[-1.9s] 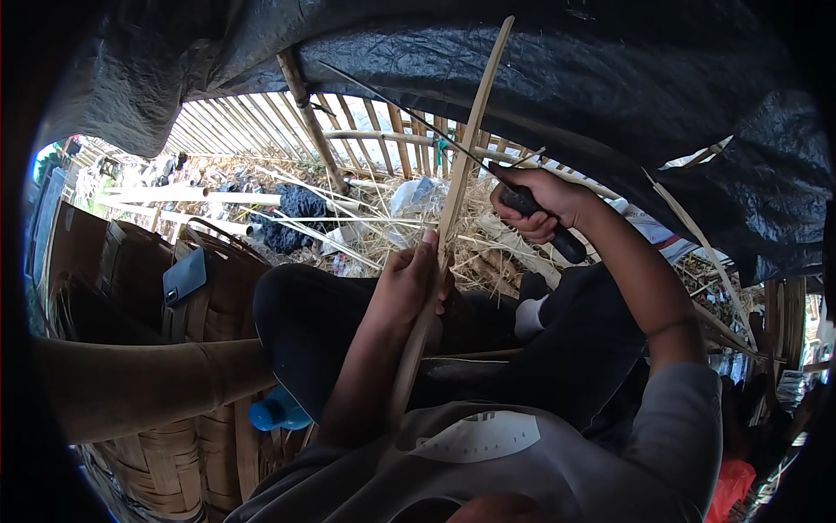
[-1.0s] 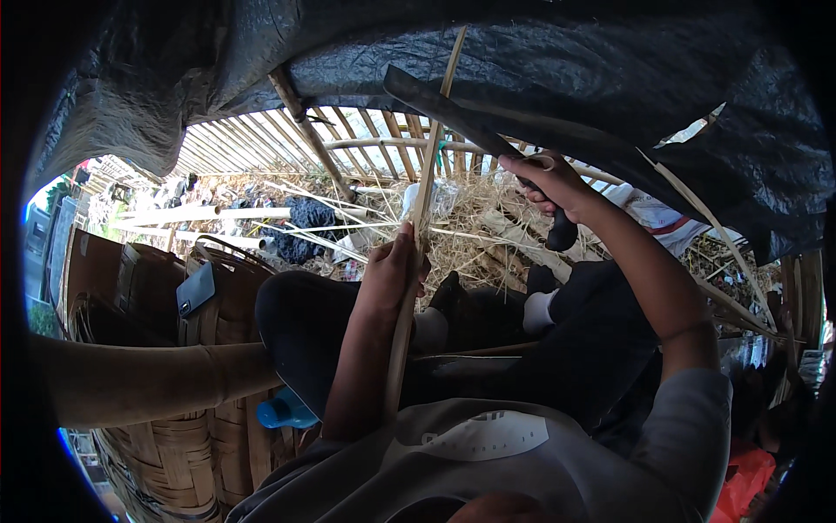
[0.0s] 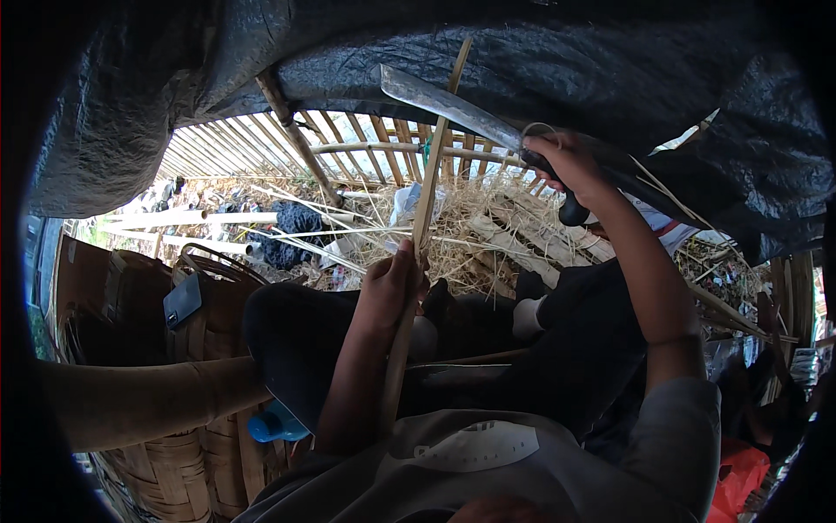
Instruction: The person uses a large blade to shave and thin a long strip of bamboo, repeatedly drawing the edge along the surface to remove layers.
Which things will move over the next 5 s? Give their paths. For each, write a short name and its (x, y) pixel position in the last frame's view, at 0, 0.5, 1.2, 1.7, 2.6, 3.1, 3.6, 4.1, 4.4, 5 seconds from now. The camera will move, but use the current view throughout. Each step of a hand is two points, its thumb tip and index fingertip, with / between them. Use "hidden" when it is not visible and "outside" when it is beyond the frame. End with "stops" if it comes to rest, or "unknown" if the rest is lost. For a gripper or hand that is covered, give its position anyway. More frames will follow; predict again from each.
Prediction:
long bamboo strip: (421, 229) (432, 236) (430, 247) (439, 243) (438, 246) (433, 248) stops
machete with black handle: (491, 127) (496, 116) (422, 182) (440, 153) (438, 164) (418, 201) (418, 206) (412, 207) (418, 209) (412, 220)
left hand: (406, 240)/(423, 273) (417, 240)/(434, 275) (415, 246)/(432, 289) (415, 247)/(443, 281) (416, 251)/(441, 285) (411, 256)/(437, 286) (411, 256)/(436, 284) (411, 259)/(435, 288) (415, 255)/(440, 285) (414, 256)/(436, 293)
right hand: (528, 137)/(536, 158) (523, 141)/(539, 170) (454, 193)/(483, 209) (459, 163)/(492, 195) (462, 178)/(491, 206) (446, 206)/(484, 232) (447, 212)/(485, 241) (446, 209)/(488, 233) (451, 214)/(485, 241) (442, 227)/(487, 244)

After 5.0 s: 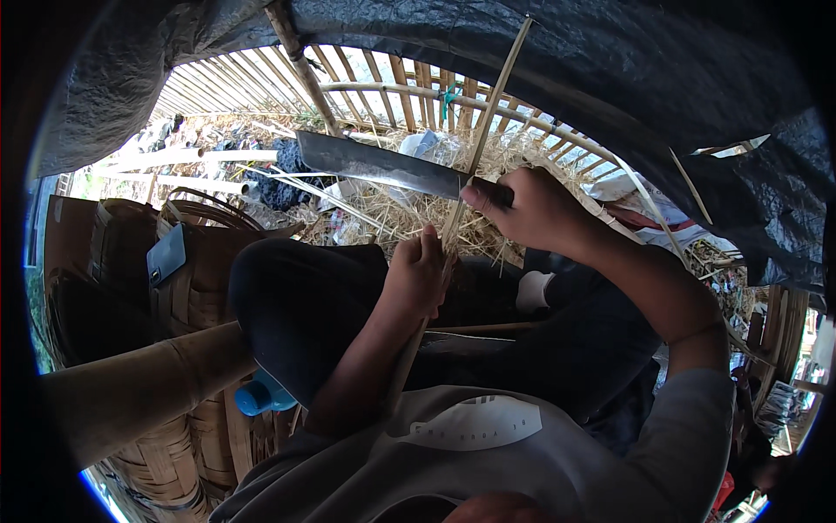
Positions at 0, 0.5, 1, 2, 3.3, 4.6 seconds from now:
machete with black handle: (434, 179) (440, 176) (432, 175) (430, 173) (425, 148) (459, 173)
right hand: (469, 193)/(515, 217) (469, 183)/(512, 219) (464, 198)/(494, 211) (469, 189)/(504, 210) (483, 162)/(507, 234) (491, 159)/(521, 208)

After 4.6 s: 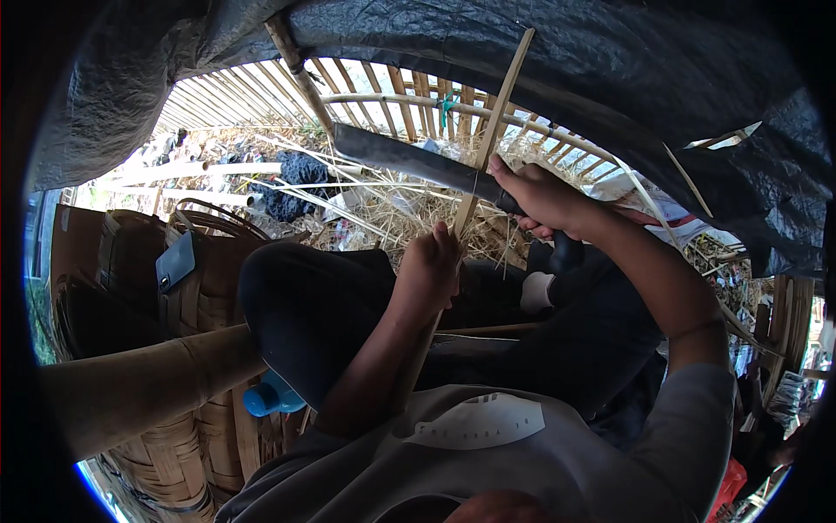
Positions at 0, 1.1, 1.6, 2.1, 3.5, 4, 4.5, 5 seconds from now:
long bamboo strip: (464, 218) (465, 222) (462, 216) (450, 212) (448, 313) (429, 318) (419, 262) (415, 248)
machete with black handle: (457, 175) (432, 191) (470, 127) (477, 144) (469, 182) (449, 175) (446, 98) (424, 189)
left hand: (445, 221)/(457, 263) (444, 219)/(461, 261) (444, 216)/(463, 253) (433, 215)/(456, 243) (441, 316)/(434, 353) (438, 290)/(430, 328) (408, 268)/(420, 312) (413, 254)/(424, 286)
right hand: (487, 160)/(518, 207) (470, 192)/(500, 240) (508, 111)/(514, 179) (467, 174)/(497, 184) (491, 205)/(510, 197) (494, 186)/(502, 179) (487, 158)/(498, 154) (482, 213)/(478, 204)

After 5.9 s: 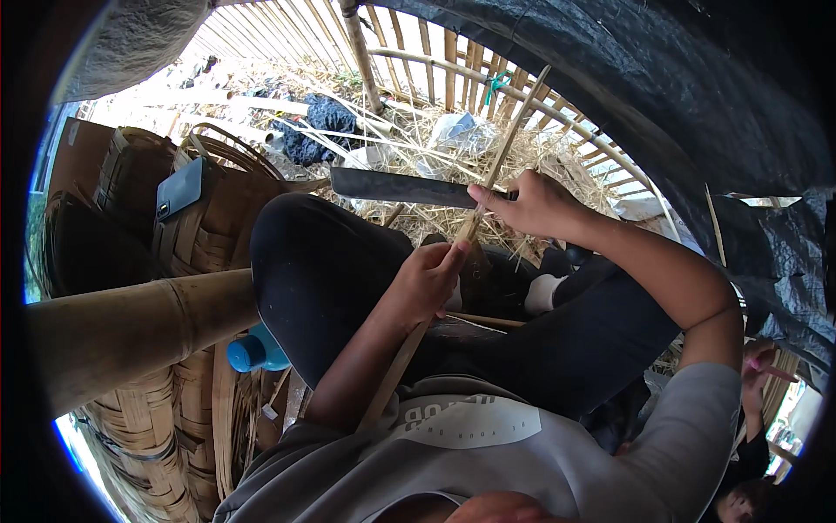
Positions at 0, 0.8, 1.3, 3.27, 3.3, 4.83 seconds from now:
long bamboo strip: (464, 235) (486, 233) (462, 253) (488, 229) (488, 228) (501, 225)
machete with black handle: (451, 194) (621, 146) (587, 109) (514, 158) (514, 157) (485, 143)
left hand: (465, 238)/(458, 276) (481, 237)/(481, 277) (469, 194)/(490, 230) (500, 236)/(494, 197) (500, 239)/(494, 199) (508, 232)/(510, 258)
right hand: (473, 197)/(529, 221) (636, 162)/(624, 217) (603, 151)/(588, 194) (531, 162)/(555, 204) (532, 163)/(555, 203) (544, 185)/(551, 182)

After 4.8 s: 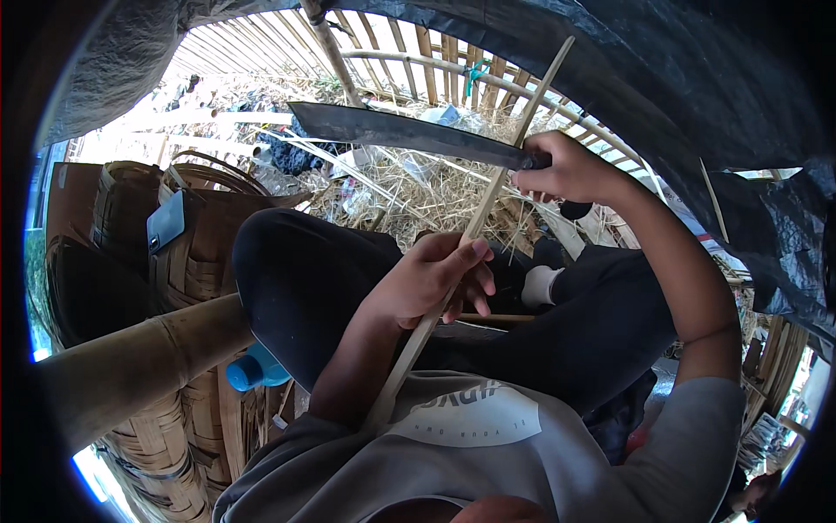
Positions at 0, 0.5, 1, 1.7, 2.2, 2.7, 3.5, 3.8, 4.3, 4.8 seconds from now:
long bamboo strip: (473, 229) (468, 222) (463, 216) (462, 223) (457, 240) (425, 242) (400, 211) (405, 214) (448, 230) (449, 229)
machete with black handle: (451, 143) (452, 162) (438, 186) (509, 84) (533, 96) (526, 100) (503, 61) (460, 115) (511, 73) (474, 111)
left hand: (480, 237)/(486, 262) (462, 220)/(470, 256) (451, 216)/(459, 251) (444, 231)/(452, 268) (436, 252)/(440, 288) (404, 259)/(415, 299) (382, 180)/(414, 211) (401, 201)/(413, 223) (439, 216)/(453, 247) (437, 216)/(455, 249)
right hand: (516, 181)/(527, 176) (531, 181)/(543, 177) (534, 197)/(537, 190) (568, 143)/(572, 135) (582, 139)/(588, 135) (564, 131)/(571, 128) (544, 148)/(554, 133) (504, 174)/(505, 161) (528, 86)/(552, 117) (499, 116)/(527, 134)

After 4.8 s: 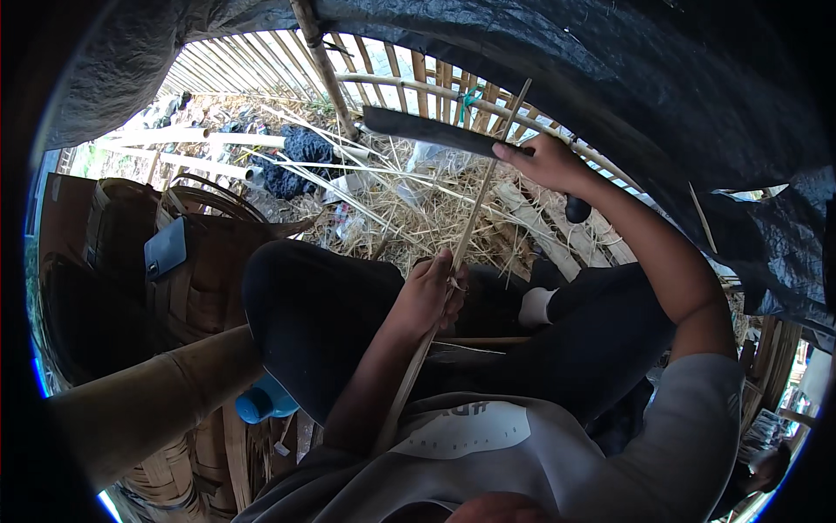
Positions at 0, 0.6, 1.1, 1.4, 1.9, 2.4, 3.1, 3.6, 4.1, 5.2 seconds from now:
long bamboo strip: (457, 261) (464, 257) (470, 249) (467, 253) (455, 250) (449, 250) (449, 245) (455, 249) stops
machete with black handle: (477, 143) (503, 131) (523, 119) (507, 134) (502, 133) (495, 129) (488, 136) (498, 125) (473, 155) (487, 148)
left hand: (446, 249)/(464, 281) (445, 258)/(461, 293) (450, 252)/(466, 284) (450, 250)/(467, 278) (442, 243)/(457, 270) (443, 252)/(454, 271) (441, 252)/(453, 268) (442, 250)/(459, 269) stops
right hand: (502, 149)/(526, 165) (522, 146)/(551, 179) (533, 134)/(558, 168) (518, 142)/(547, 169) (509, 146)/(540, 181) (514, 142)/(540, 176) (508, 144)/(538, 179) (510, 139)/(533, 170) (497, 158)/(526, 188) (509, 155)/(542, 189)

